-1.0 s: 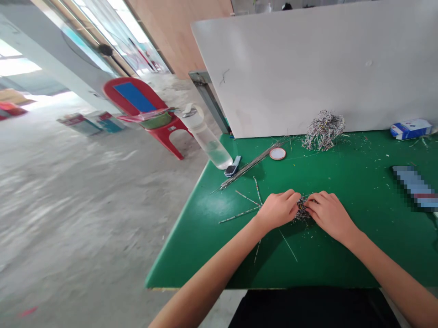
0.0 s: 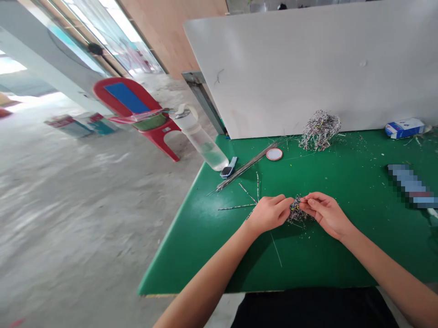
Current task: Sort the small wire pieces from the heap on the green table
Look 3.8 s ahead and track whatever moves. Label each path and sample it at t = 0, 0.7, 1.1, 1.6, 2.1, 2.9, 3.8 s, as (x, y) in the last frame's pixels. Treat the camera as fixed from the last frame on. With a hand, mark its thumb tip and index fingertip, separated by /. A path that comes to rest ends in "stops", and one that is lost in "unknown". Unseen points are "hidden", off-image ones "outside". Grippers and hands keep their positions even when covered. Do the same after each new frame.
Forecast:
right hand: (309, 200)/(307, 199) (303, 202)/(295, 204) (300, 215)/(296, 212) (302, 214)/(298, 210) (302, 208)/(301, 213) (310, 199)/(307, 201) (308, 199)/(306, 202)

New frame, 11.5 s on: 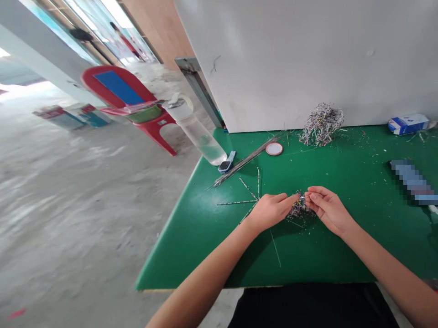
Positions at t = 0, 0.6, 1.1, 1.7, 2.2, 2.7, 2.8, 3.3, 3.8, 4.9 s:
right hand: (311, 195)/(309, 190) (308, 195)/(307, 191) (308, 196)/(309, 191) (310, 195)/(311, 190) (309, 195)/(309, 191) (309, 195)/(308, 194) (311, 192)/(306, 196) (309, 202)/(301, 192) (307, 198)/(303, 197) (306, 199)/(304, 203)

